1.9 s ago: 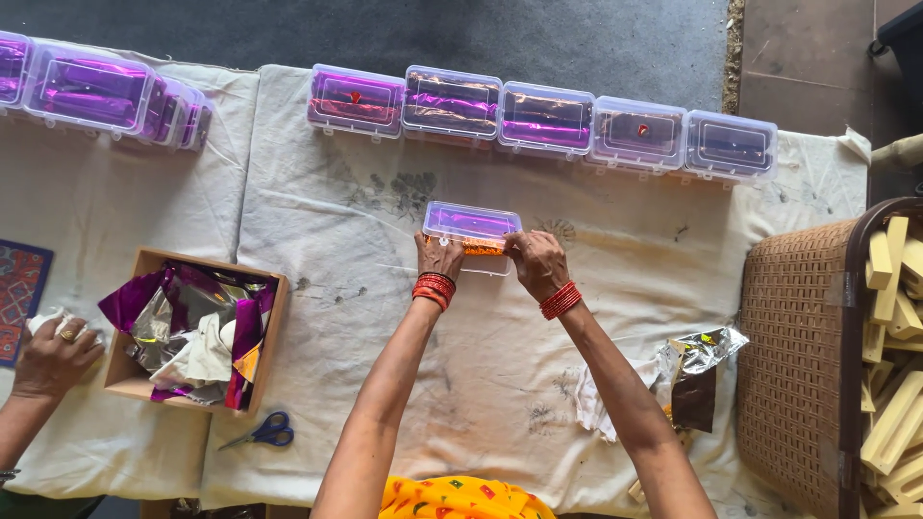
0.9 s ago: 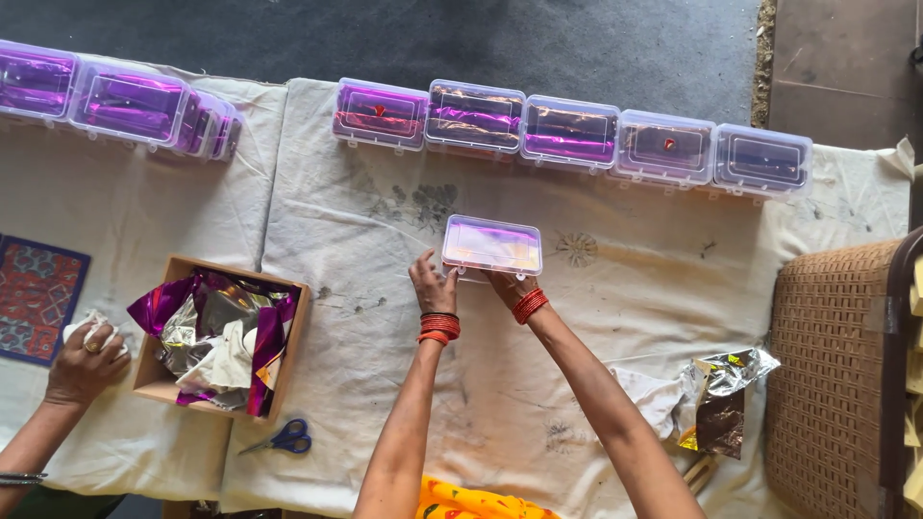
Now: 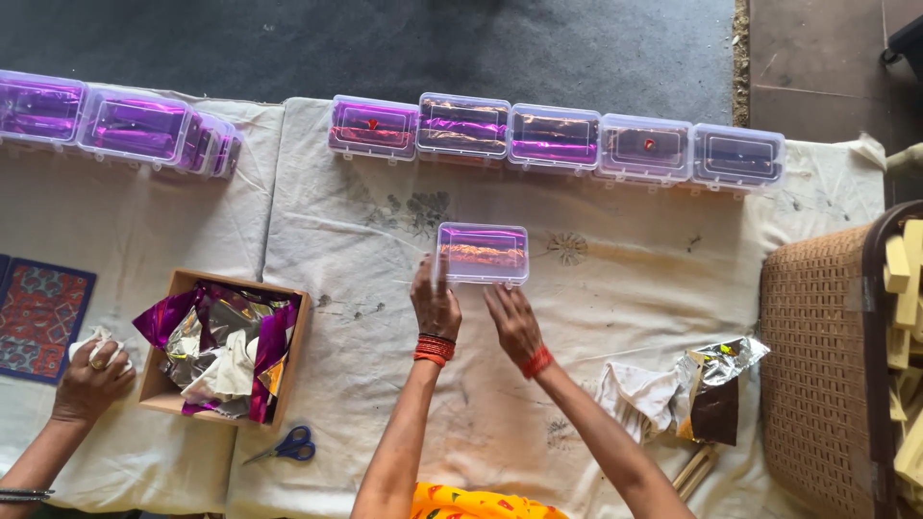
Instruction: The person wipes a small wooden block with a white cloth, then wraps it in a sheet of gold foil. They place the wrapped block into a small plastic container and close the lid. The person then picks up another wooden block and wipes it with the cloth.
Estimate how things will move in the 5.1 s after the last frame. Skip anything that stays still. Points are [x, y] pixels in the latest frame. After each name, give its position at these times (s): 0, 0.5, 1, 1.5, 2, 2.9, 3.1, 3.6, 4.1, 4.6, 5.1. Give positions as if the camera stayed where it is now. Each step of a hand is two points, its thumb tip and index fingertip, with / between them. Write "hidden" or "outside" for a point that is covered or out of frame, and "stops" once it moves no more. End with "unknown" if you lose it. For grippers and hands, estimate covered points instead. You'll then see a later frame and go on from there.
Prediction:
slotted wooden block: [689, 470] [689, 470] [706, 476] [722, 482] [738, 487] [789, 398] [763, 374] [784, 377] [742, 377] [678, 407] [562, 422]
slotted wooden block: hidden [708, 385] [708, 385] [708, 385] [708, 385] [708, 385] [708, 385] [708, 385] [723, 385] [686, 446] outside
slotted wooden block: [699, 476] [699, 476] [709, 476] [720, 476] [731, 477] [793, 391] [766, 368] [795, 378] [754, 377] [749, 467] [749, 467]
left hand: [445, 291]/[435, 258] [452, 326]/[469, 289] [437, 447]/[441, 417] [423, 423]/[424, 406] [489, 428]/[497, 415] [484, 421]/[490, 413] [484, 419]/[491, 411] [484, 415]/[488, 411] [484, 417]/[489, 414] [486, 416]/[490, 413] [477, 416]/[478, 406]
right hand: [497, 311]/[487, 292] [564, 408]/[565, 386] [709, 417]/[721, 401] [678, 392]/[706, 367] [679, 395]/[714, 378] [751, 381]/[763, 384] [727, 365]/[740, 369] [747, 365]/[778, 375] [708, 370]/[732, 366] [643, 377]/[646, 381] [541, 371]/[550, 359]

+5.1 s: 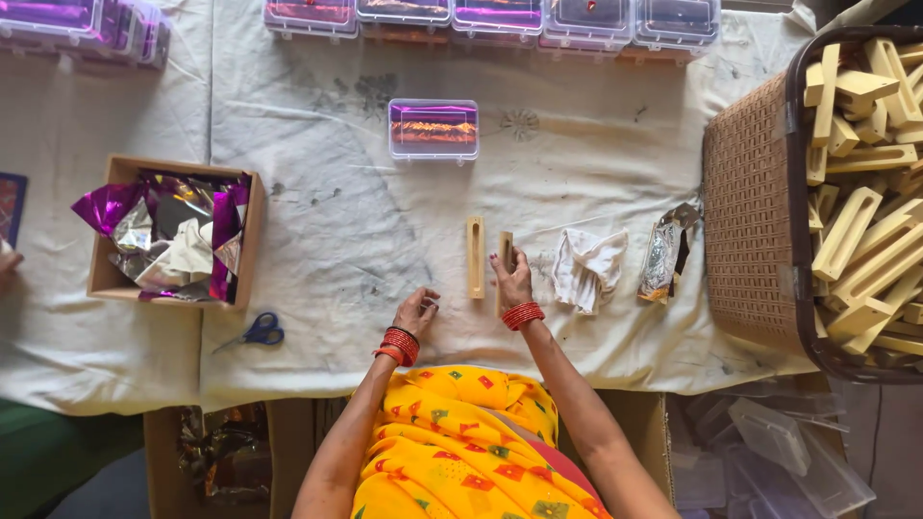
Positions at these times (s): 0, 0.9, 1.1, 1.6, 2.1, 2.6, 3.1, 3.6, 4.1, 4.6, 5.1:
white cloth: [588, 270] [597, 263] [600, 260] [519, 272] [489, 233] [497, 231] [494, 228] [468, 249] [450, 260] [457, 272] [492, 221]
slotted wooden block: [506, 267] [503, 258] [512, 260] [476, 268] [471, 275] [469, 282] [469, 282] [459, 284] [466, 254] [477, 249] [480, 260]
left hand: [435, 306]/[436, 297] [509, 284]/[515, 244] [509, 294]/[511, 243] [466, 269]/[484, 268] [459, 260]/[480, 261] [428, 252]/[473, 258] [424, 253]/[470, 260] [408, 253]/[461, 253] [401, 254]/[453, 247] [454, 254]/[458, 261] [462, 254]/[469, 228]
right hand: [493, 256]/[502, 248] [574, 274]/[598, 253] [580, 278]/[590, 255] [533, 281]/[533, 263] [492, 256]/[482, 237] [493, 252]/[478, 233] [490, 256]/[472, 239] [472, 265]/[449, 256] [459, 295]/[442, 278] [480, 292]/[477, 269] [504, 254]/[517, 215]

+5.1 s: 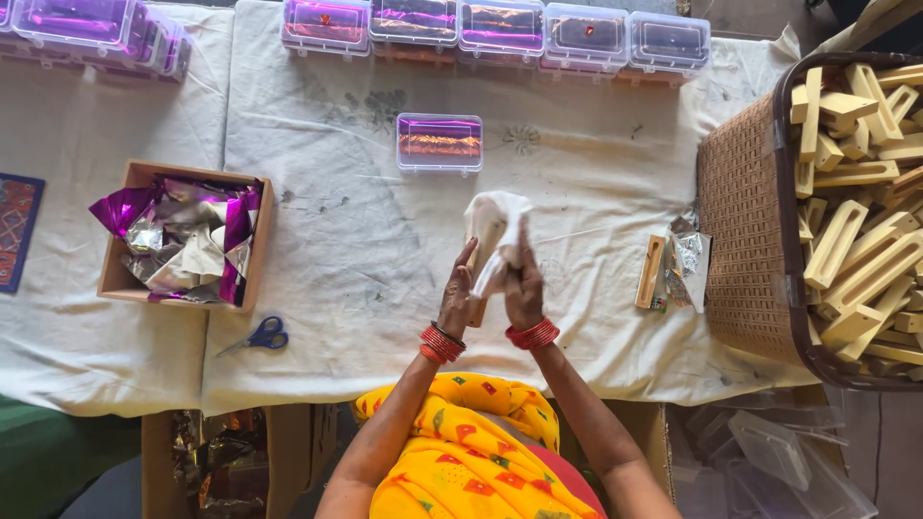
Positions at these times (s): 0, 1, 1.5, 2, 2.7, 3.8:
white cloth: [498, 234] [446, 271] [433, 256] [446, 252] [436, 252] [462, 258]
slotted wooden block: [485, 274] [453, 281] [452, 284] [465, 266] [458, 280] [477, 272]
left hand: [467, 267]/[474, 243] [431, 259]/[455, 255] [436, 261]/[459, 260] [444, 260]/[460, 249] [438, 271]/[453, 262] [462, 275]/[472, 267]
right hand: [508, 267]/[521, 229] [463, 316]/[452, 290] [467, 307]/[446, 286] [482, 285]/[465, 258] [456, 303]/[459, 289] [489, 271]/[485, 262]

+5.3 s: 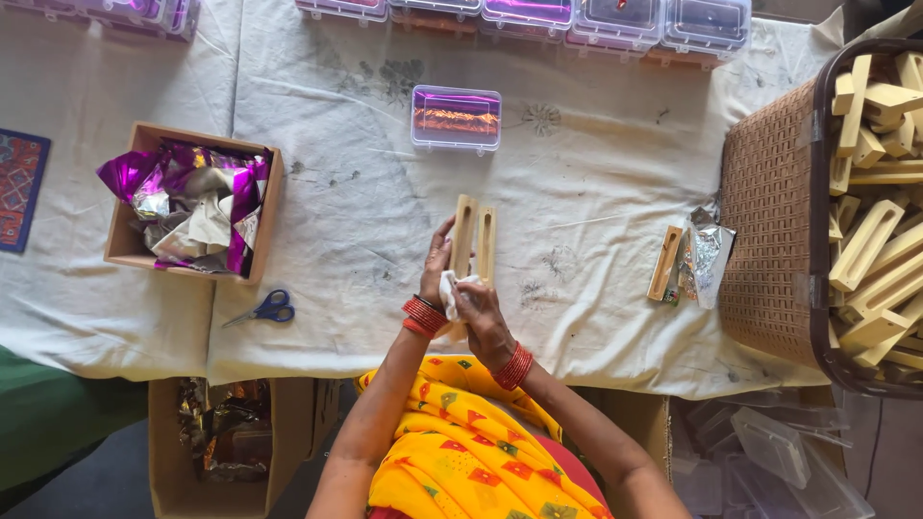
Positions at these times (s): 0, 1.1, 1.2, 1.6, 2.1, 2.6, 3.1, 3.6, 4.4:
white cloth: [456, 294] [487, 256] [464, 289] [525, 221] [501, 248] [481, 252] [500, 234] [513, 242] [440, 266]
slotted wooden block: [460, 252] [485, 254] [474, 246] [495, 269] [490, 271] [479, 262] [492, 291] [493, 286] [449, 264]
left hand: [453, 243]/[459, 219] [448, 241]/[482, 226] [433, 235]/[473, 219] [486, 258]/[496, 237] [487, 257]/[496, 246] [475, 252]/[485, 241] [498, 275]/[507, 264] [494, 274]/[508, 258] [456, 258]/[465, 252]
right hand: [462, 298]/[455, 282] [487, 258]/[492, 242] [471, 290]/[467, 275] [528, 228]/[530, 212] [504, 259]/[506, 245] [484, 298]/[477, 274] [536, 232]/[522, 224] [537, 239]/[533, 227] [452, 299]/[436, 287]

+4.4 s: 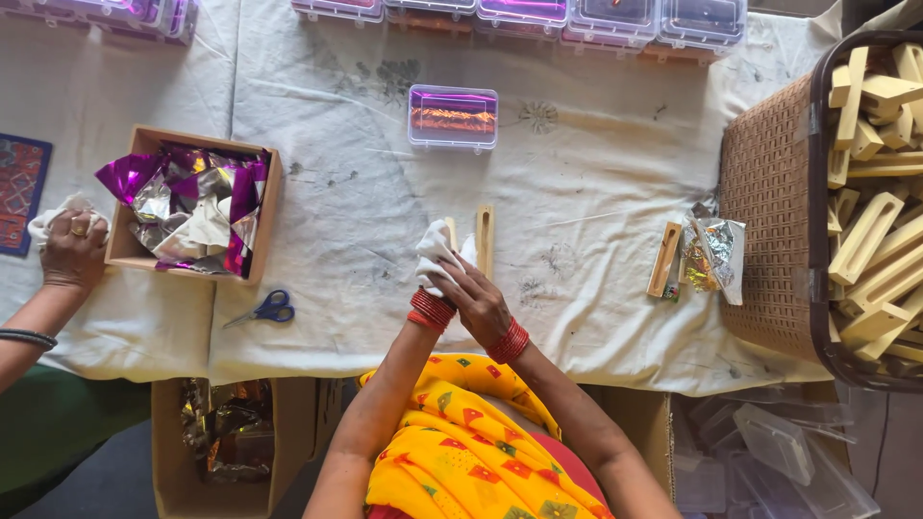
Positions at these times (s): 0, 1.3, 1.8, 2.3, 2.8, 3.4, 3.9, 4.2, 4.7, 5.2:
white cloth: [438, 257] [505, 215] [456, 260] [447, 274] [469, 234] [479, 221] [513, 200] [468, 239] [475, 243] [497, 231]
slotted wooden block: [448, 257] [483, 273] [463, 252] [451, 244] [469, 252] [486, 234] [496, 254] [487, 226] [481, 221] [489, 220]
left hand: [455, 251]/[464, 245] [479, 253]/[488, 243] [437, 237]/[467, 235] [434, 232]/[462, 228] [452, 238]/[473, 225] [460, 238]/[479, 227] [467, 233]/[498, 234] [433, 229]/[481, 223] [451, 232]/[486, 224] [483, 243]/[490, 233]
right hand: [452, 289]/[435, 277] [496, 248]/[496, 226] [460, 288]/[447, 270] [449, 306]/[439, 280] [476, 257]/[477, 225] [480, 243]/[489, 210] [509, 215]/[520, 184] [465, 266]/[472, 234] [466, 275]/[476, 241] [508, 253]/[515, 226]

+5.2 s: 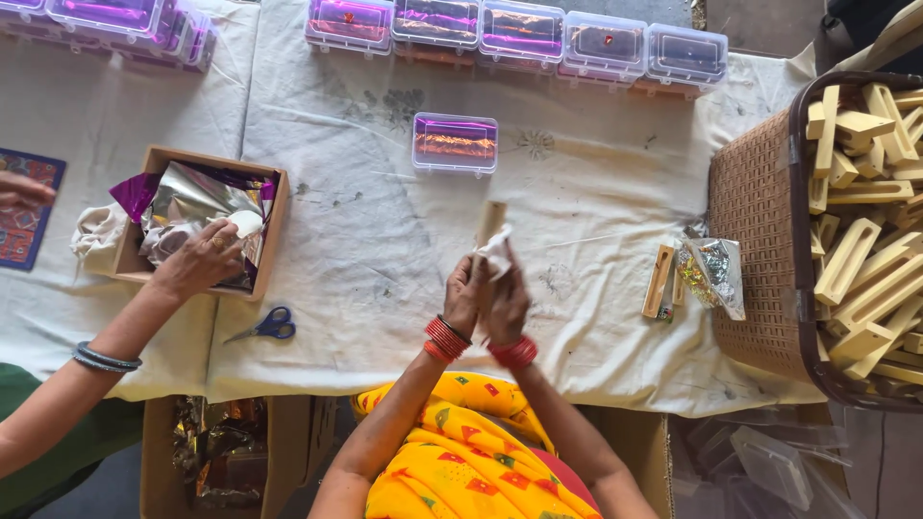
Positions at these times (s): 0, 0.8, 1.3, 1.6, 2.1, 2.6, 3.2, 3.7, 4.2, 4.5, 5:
white cloth: [495, 252] [471, 254] [503, 220] [463, 272] [488, 242] [474, 278] [469, 291] [479, 289] [492, 264] [474, 319] [494, 267]
slotted wooden block: [487, 242] [480, 244] [486, 270] [475, 252] [488, 261] [470, 258] [461, 266] [473, 265] [478, 263] [468, 265] [475, 298]
left hand: [482, 264]/[488, 255] [436, 257]/[469, 249] [449, 270]/[472, 252] [425, 266]/[438, 237] [481, 275]/[474, 254] [461, 266]/[469, 264] [445, 258]/[467, 257] [461, 260]/[474, 260] [467, 267]/[480, 265] [460, 262]/[470, 256] [468, 276]/[484, 268]
right hand: [506, 273]/[512, 247] [464, 289]/[462, 261] [506, 240]/[504, 221] [460, 302]/[456, 280] [521, 243]/[516, 226] [470, 302]/[474, 277] [459, 318]/[459, 305] [477, 300]/[471, 296] [492, 279]/[486, 271] [486, 325]/[478, 314] [497, 269]/[499, 241]

